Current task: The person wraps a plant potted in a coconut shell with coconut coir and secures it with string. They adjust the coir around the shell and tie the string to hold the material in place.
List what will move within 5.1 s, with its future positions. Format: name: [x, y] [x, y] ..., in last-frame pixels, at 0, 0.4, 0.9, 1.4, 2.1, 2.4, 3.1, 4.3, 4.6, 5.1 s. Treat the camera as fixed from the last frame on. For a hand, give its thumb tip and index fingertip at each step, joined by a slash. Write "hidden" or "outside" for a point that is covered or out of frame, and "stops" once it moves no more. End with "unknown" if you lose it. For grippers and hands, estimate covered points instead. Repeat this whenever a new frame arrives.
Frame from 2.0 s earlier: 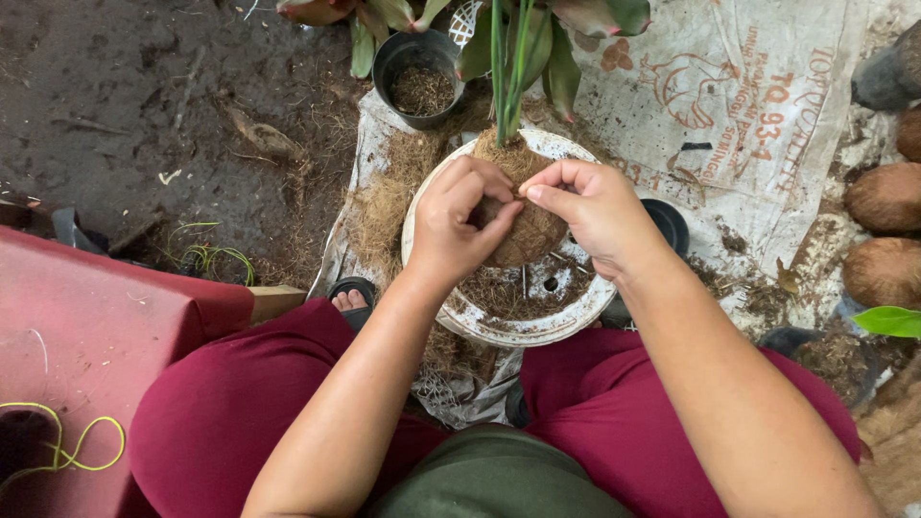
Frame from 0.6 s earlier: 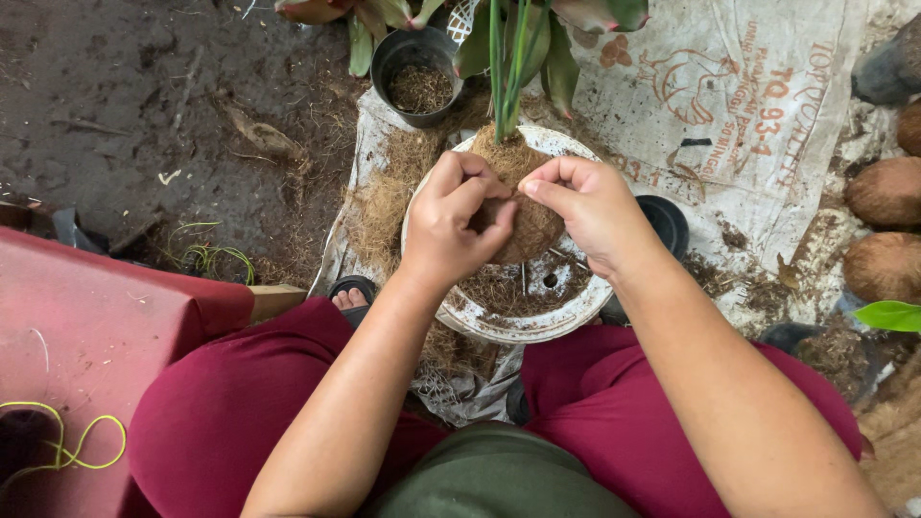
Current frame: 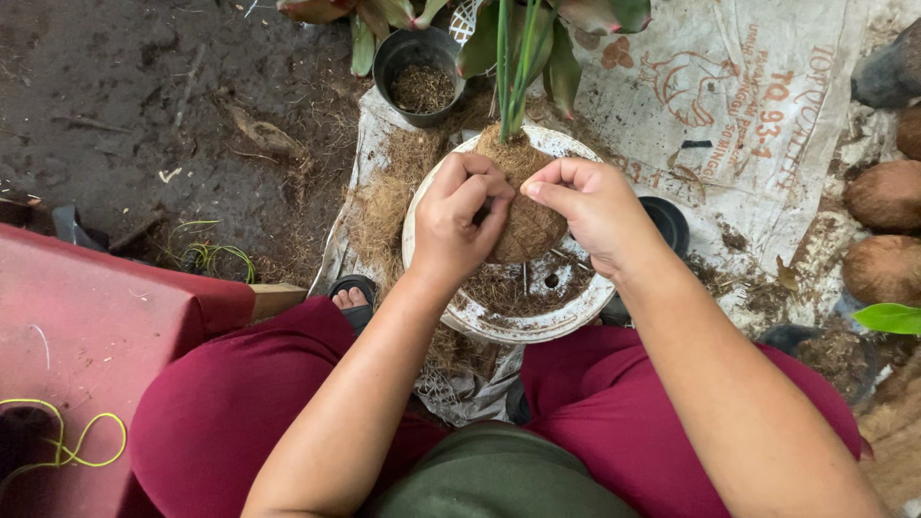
left hand: [505, 195]/[502, 190] [518, 215]/[511, 196] [497, 194]/[491, 189] [497, 199]/[496, 203] [494, 196]/[492, 201] [492, 198]/[490, 203] [494, 197]/[490, 202] [495, 201]/[490, 204] [494, 200]/[487, 204] [488, 191]/[482, 198]
right hand: [531, 189]/[530, 191] [532, 187]/[529, 191] [533, 182]/[532, 181] [536, 183]/[541, 183] [523, 186]/[530, 182] [528, 166]/[527, 169] [522, 196]/[526, 187] [532, 188]/[537, 182] [531, 186]/[535, 183] [527, 194]/[533, 191]

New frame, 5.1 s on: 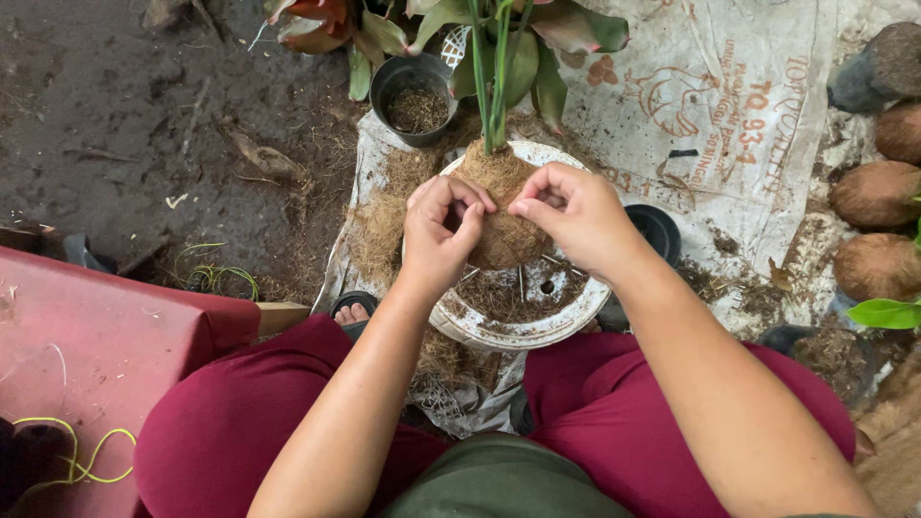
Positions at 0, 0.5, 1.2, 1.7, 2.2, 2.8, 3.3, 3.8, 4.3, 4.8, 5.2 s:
left hand: [480, 206]/[475, 212] [484, 210]/[476, 215] [509, 229]/[501, 221] [491, 210]/[495, 189] [491, 237]/[512, 197] [486, 202]/[477, 206] [497, 235]/[496, 220] [481, 210]/[476, 212] [462, 200]/[461, 189] [472, 206]/[471, 191] [515, 249]/[498, 215]
right hand: [517, 207]/[523, 204] [512, 212]/[516, 208] [509, 208]/[520, 207] [518, 193]/[523, 191] [549, 246]/[553, 240] [557, 261]/[555, 257] [551, 233]/[549, 229] [554, 232]/[549, 228] [562, 189]/[562, 183] [563, 175]/[565, 167] [578, 166]/[579, 157]

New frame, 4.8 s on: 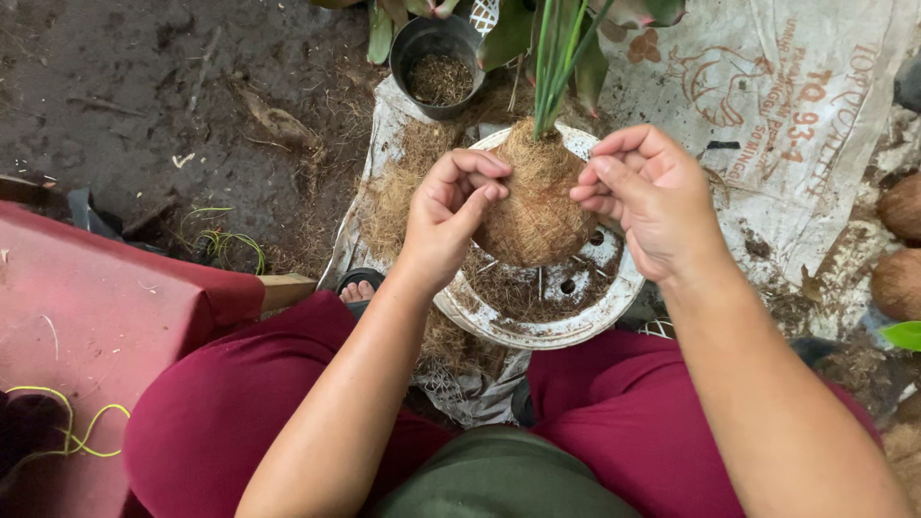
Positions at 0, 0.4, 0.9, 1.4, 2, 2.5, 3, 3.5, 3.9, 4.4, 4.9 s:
leafy plant in a coir-wrapped ball: [537, 194] [537, 196] [534, 199] [531, 204] [527, 201] [521, 202] [519, 199] [497, 158] [425, 105] [437, 110] [502, 175]
left hand: [497, 187]/[497, 171] [542, 238]/[526, 200] [531, 233]/[513, 230] [521, 240]/[508, 236] [521, 241]/[514, 234] [525, 212]/[493, 127] [529, 209]/[494, 142] [479, 153]/[451, 110] [373, 98]/[386, 82] [384, 108]/[390, 80] [493, 186]/[458, 122]
right hand: [600, 159]/[603, 151] [620, 151]/[622, 141] [614, 147]/[620, 134] [594, 165]/[587, 130] [554, 234]/[559, 229] [547, 220]/[551, 226] [547, 232]/[553, 234] [539, 256]/[547, 259] [539, 267]/[548, 270] [499, 315]/[503, 318] [523, 247]/[525, 250]

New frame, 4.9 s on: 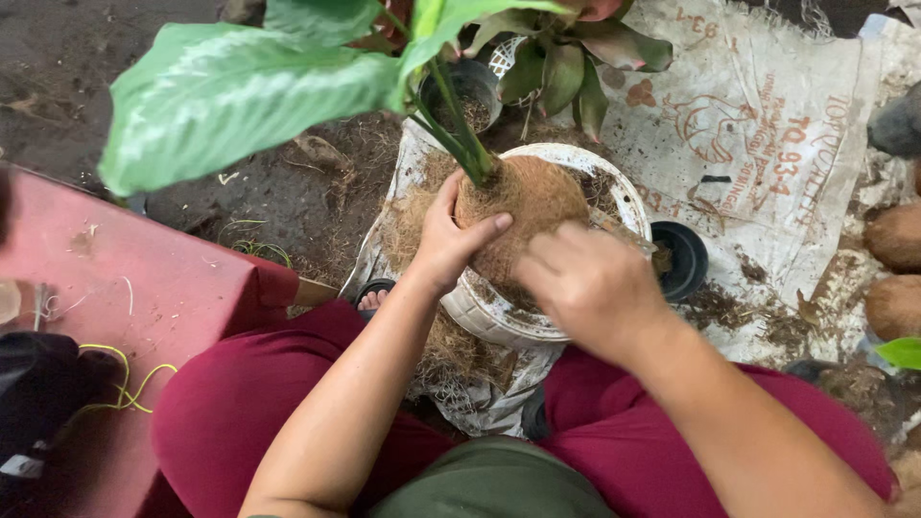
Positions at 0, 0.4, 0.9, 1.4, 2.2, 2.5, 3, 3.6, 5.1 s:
leafy plant in a coir-wrapped ball: [515, 213] [530, 235] [548, 257] [534, 257] [531, 252] [528, 253] [530, 252] [530, 245] [528, 242]
left hand: [506, 222]/[478, 168] [511, 244]/[507, 184] [521, 274]/[532, 194] [523, 265]/[520, 201] [523, 255]/[517, 199] [524, 254]/[516, 199] [528, 251]/[518, 201] [529, 271]/[515, 258] [532, 262]/[522, 257]
right hand: [529, 272]/[531, 274] [582, 185]/[595, 190] [604, 218]/[608, 204] [573, 249]/[575, 239] [570, 258]/[563, 251] [560, 252]/[563, 243] [559, 244]/[563, 235] [558, 231]/[561, 224] [548, 260]/[546, 246]

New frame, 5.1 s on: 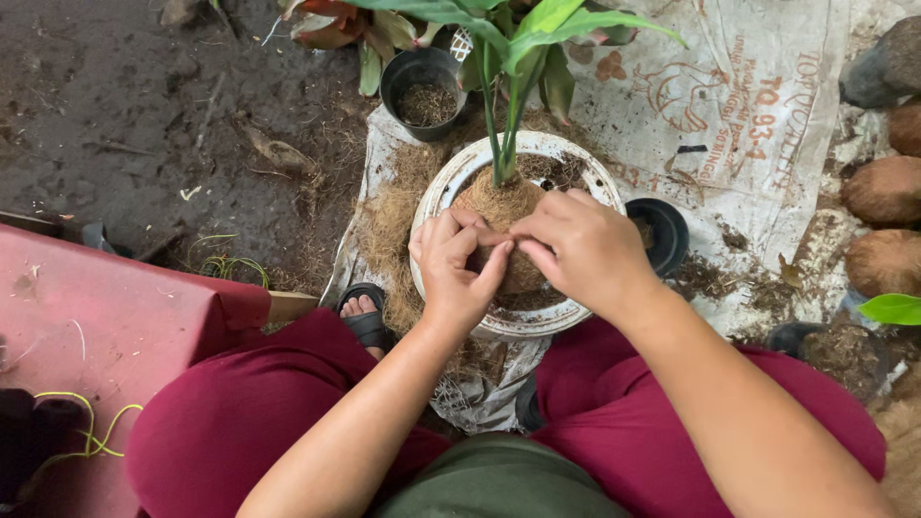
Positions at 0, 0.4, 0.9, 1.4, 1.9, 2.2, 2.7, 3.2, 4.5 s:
left hand: [509, 250]/[500, 246] [512, 252]/[499, 247] [498, 236]/[491, 227] [499, 238]/[490, 237] [503, 241]/[494, 234] [499, 241]/[492, 238] [515, 241]/[522, 238] [522, 246]/[520, 242] [524, 246]/[519, 246]
right hand: [525, 247]/[521, 232] [527, 242]/[532, 240] [534, 217]/[542, 212] [527, 225]/[533, 220] [528, 223]/[534, 219] [528, 226]/[534, 222] [554, 236]/[560, 232] [554, 238]/[559, 230] [569, 217]/[577, 212]

